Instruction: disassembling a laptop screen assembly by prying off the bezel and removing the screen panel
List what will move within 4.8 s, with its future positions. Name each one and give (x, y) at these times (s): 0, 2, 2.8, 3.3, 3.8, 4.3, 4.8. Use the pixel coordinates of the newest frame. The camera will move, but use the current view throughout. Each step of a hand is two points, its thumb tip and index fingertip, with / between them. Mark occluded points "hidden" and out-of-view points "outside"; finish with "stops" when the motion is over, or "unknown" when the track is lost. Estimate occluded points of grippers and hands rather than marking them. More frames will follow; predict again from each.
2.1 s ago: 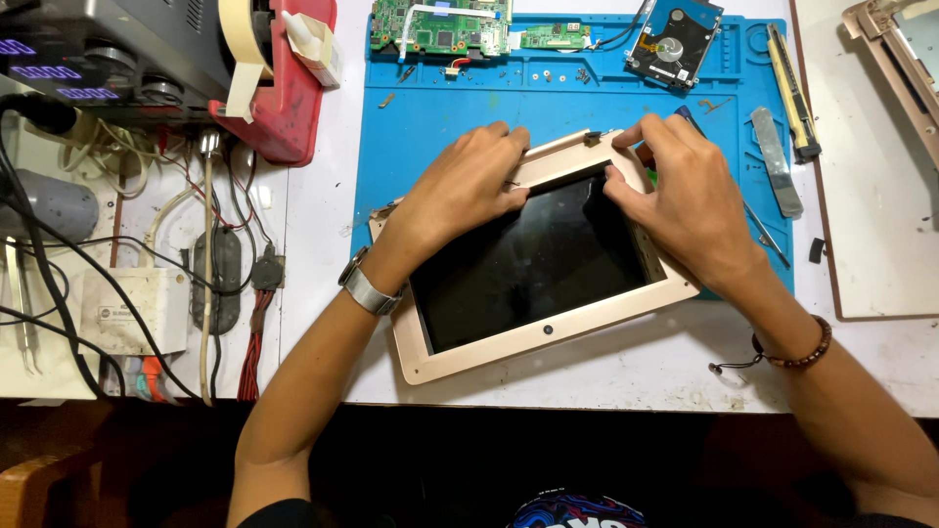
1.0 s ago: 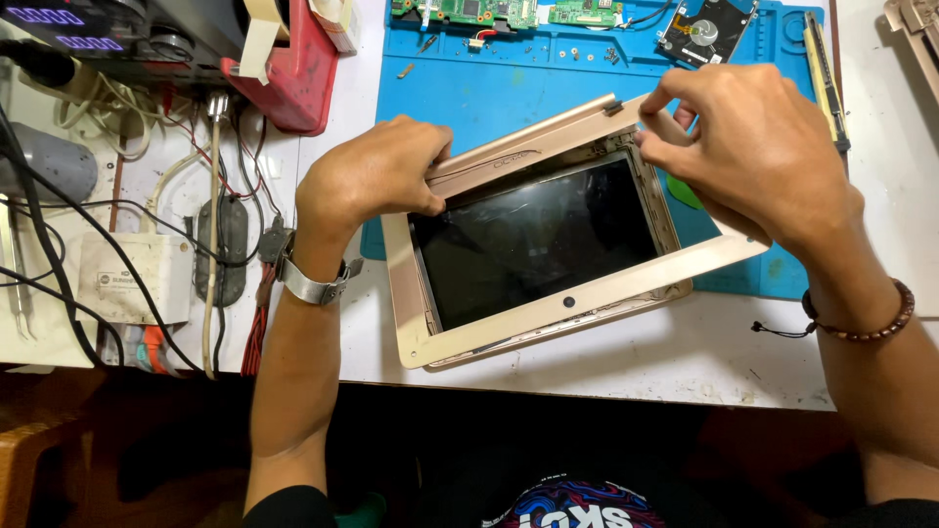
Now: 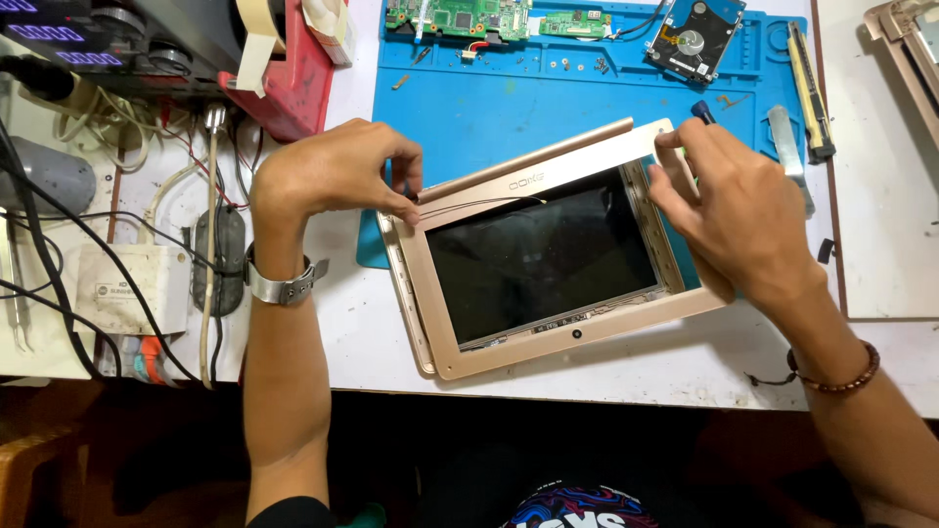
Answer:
rose-gold screen bezel: (555, 252) hidden outside stops
orange-handled brush: hidden hidden hidden hidden outside outside (606, 175)
left hand: (422, 230)/(405, 205) (453, 208)/(419, 202) (463, 211)/(422, 196) (465, 209)/(422, 193) (469, 205)/(427, 191) (509, 179)/(491, 175) (527, 164)/(525, 157)

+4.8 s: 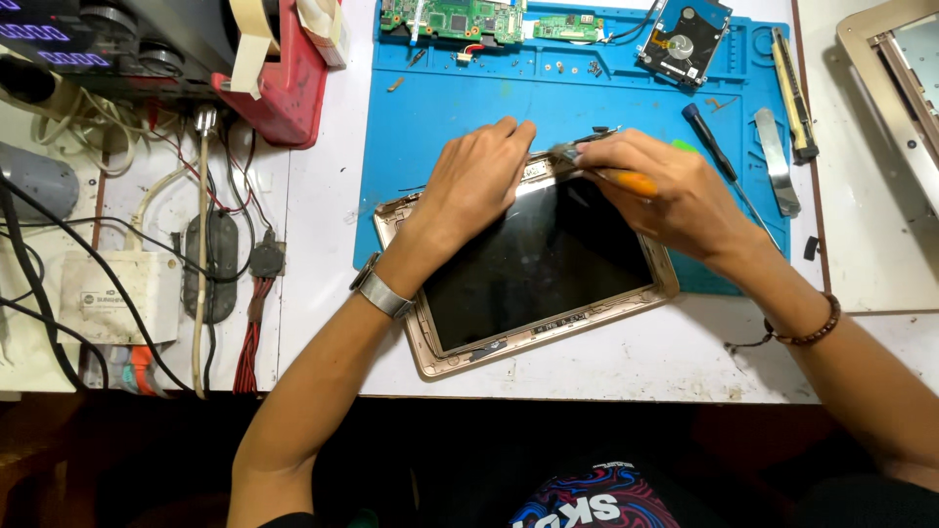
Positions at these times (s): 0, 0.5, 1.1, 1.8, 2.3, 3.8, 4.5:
orange-handled brush: (605, 172) (627, 136) (604, 147) (655, 129) (713, 160) (550, 146) (536, 143)
left hand: (523, 162)/(521, 155) (521, 153)/(513, 154) (501, 163)/(507, 166) (499, 168)/(514, 167) (494, 162)/(514, 164) (437, 190)/(412, 177) (437, 190)/(412, 175)
right hand: (597, 171)/(587, 166) (606, 161)/(603, 150) (591, 165)/(581, 155) (637, 156)/(632, 145) (673, 201)/(664, 198) (523, 182)/(529, 180) (518, 171)/(524, 164)

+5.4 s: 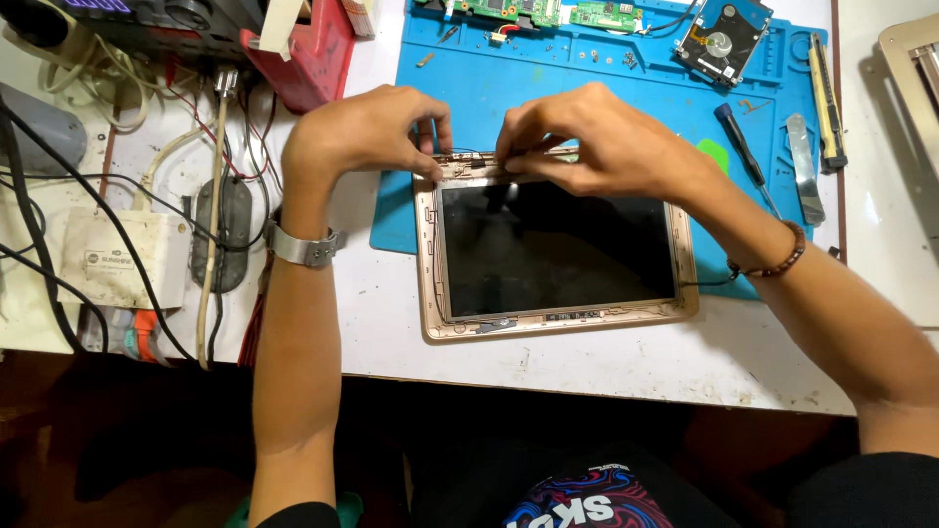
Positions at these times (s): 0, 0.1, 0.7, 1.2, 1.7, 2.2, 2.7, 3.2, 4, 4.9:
laptop lid with black screen panel: (556, 248) (556, 248) (560, 248) (555, 244) (550, 238) (582, 214) (580, 213) (581, 215) (581, 220) (573, 213)
orange-handled brush: (525, 147) (567, 116) (505, 153) (468, 212) (488, 162) (478, 217) (496, 209) (592, 194) (560, 74) (687, 128)
left hand: (440, 181)/(439, 159) (426, 172)/(436, 158) (416, 168)/(440, 159) (411, 161)/(438, 156) (425, 148)/(442, 140) (489, 91)/(485, 94) (488, 89)/(485, 95) (488, 86)/(488, 98) (496, 95)/(492, 106) (521, 104)/(518, 87)
right hand: (507, 171)/(507, 162) (527, 159)/(516, 147) (480, 181)/(473, 172) (453, 220)/(447, 220) (486, 165)/(462, 166) (459, 247)/(450, 251) (482, 243)/(481, 245) (565, 235)/(558, 235) (552, 114)/(564, 109) (658, 149)/(632, 140)

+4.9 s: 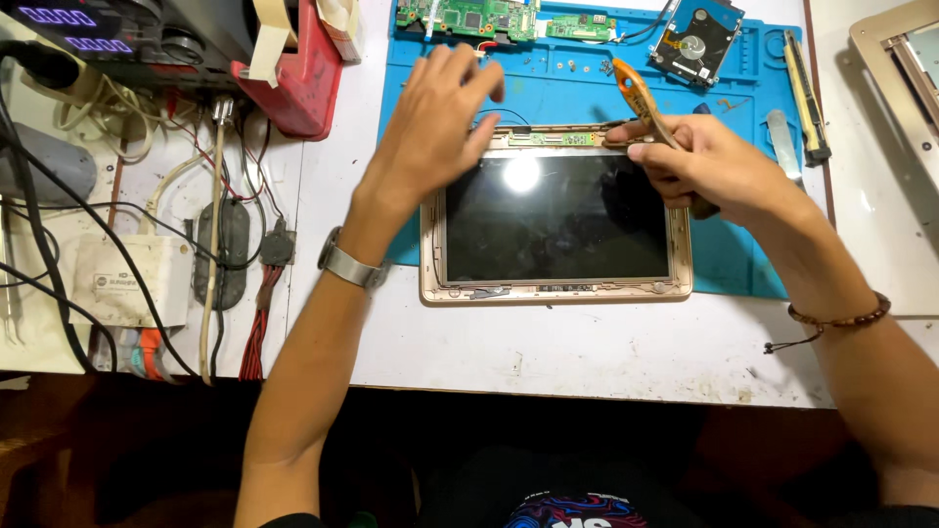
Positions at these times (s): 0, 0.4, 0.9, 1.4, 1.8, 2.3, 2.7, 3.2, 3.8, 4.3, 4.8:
orange-handled brush: (657, 129) (657, 137) (664, 134) (702, 111) (692, 104) (636, 102) (590, 91) (577, 79) (606, 85) (610, 103) (615, 106)
left hand: (496, 115)/(491, 100) (514, 130)/(502, 129) (514, 127)/(502, 130) (513, 108)/(506, 115) (509, 106)/(503, 115) (511, 104)/(497, 122) (508, 104)/(488, 128) (507, 104)/(490, 128) (510, 102)/(496, 126) stops
right hand: (630, 150)/(606, 144) (632, 145)/(596, 134) (640, 133)/(599, 127) (654, 113)/(680, 128) (666, 98)/(654, 134) (601, 111)/(602, 97) (566, 114)/(571, 109) (565, 92)/(570, 97) (593, 99)/(594, 99) (600, 129)/(609, 117) (593, 132)/(583, 131)

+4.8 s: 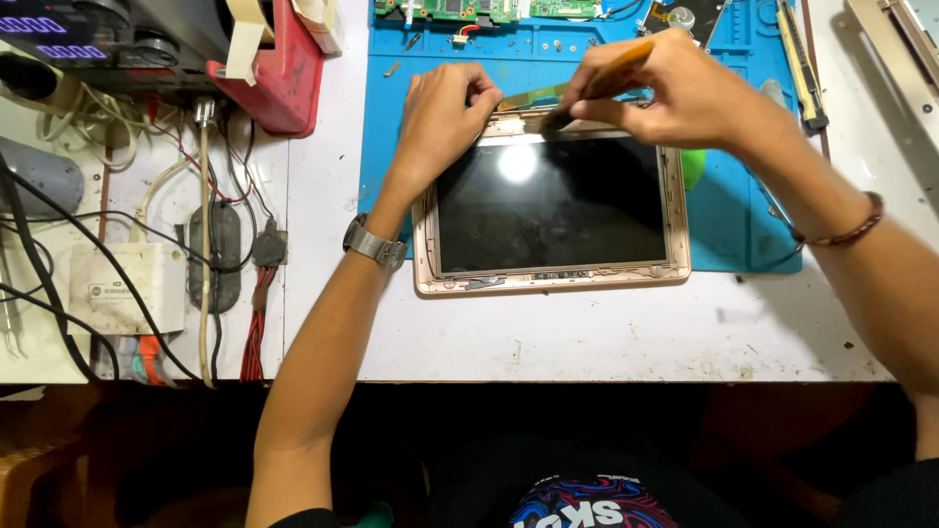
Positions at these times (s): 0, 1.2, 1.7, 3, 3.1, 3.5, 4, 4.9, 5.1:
laptop lid with black screen panel: (550, 202) (557, 207) (563, 209) (552, 213) (553, 210) (552, 213) (551, 213) (561, 225) (563, 225)
orange-handled brush: (599, 84) (739, 171) (757, 184) (695, 93) (671, 103) (588, 106) (467, 116) (528, 107) (533, 78)
left hand: (495, 89)/(486, 111) (504, 94)/(495, 112) (584, 242)/(575, 187) (551, 276)/(578, 207) (551, 278)/(578, 209) (551, 281)/(576, 207) (550, 281)/(579, 208) (562, 292)/(590, 225) (563, 291)/(590, 223)
right hand: (577, 112)/(568, 111) (720, 187)/(709, 169) (722, 192)/(723, 178) (675, 113)/(673, 102) (658, 120)/(658, 112) (573, 124)/(568, 119) (453, 136)/(443, 130) (519, 124)/(527, 117) (507, 107)/(508, 106)

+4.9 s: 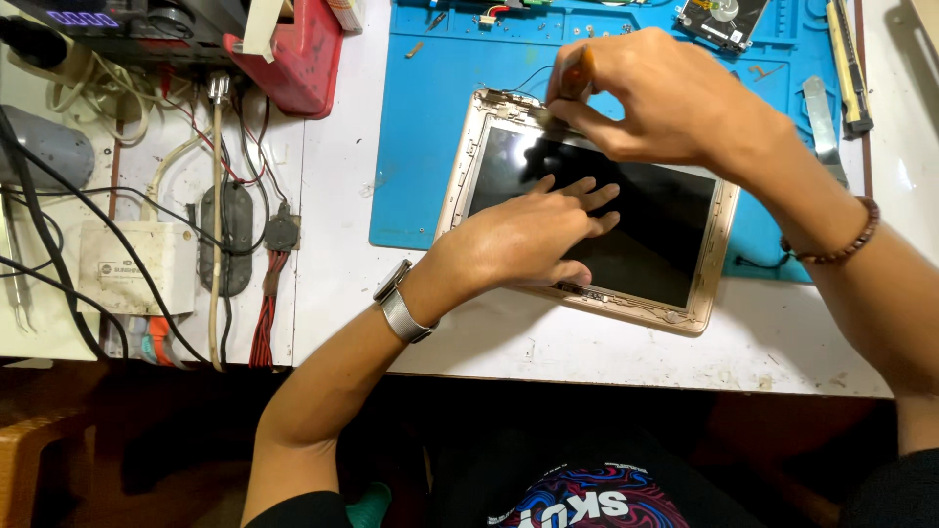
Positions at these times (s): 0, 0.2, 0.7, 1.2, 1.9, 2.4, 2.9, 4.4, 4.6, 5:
laptop lid with black screen panel: (587, 217) (588, 217) (591, 216) (584, 216) (590, 212) (595, 209) (572, 187) stops
orange-handled brush: (566, 91) (577, 60) (608, 71) (685, 120) (768, 173) (816, 92) (839, 117) (821, 113) stops
left hand: (585, 286)/(617, 218) (585, 286)/(618, 216) (588, 285)/(618, 216) (589, 259)/(617, 217) (550, 135)/(528, 102) (544, 132)/(522, 100) (510, 140)/(475, 99) (387, 65)/(374, 81) (409, 69)/(399, 95) (460, 64)/(432, 100)
right hand: (556, 109)/(563, 102) (547, 90)/(547, 89) (572, 103)/(567, 98) unknown

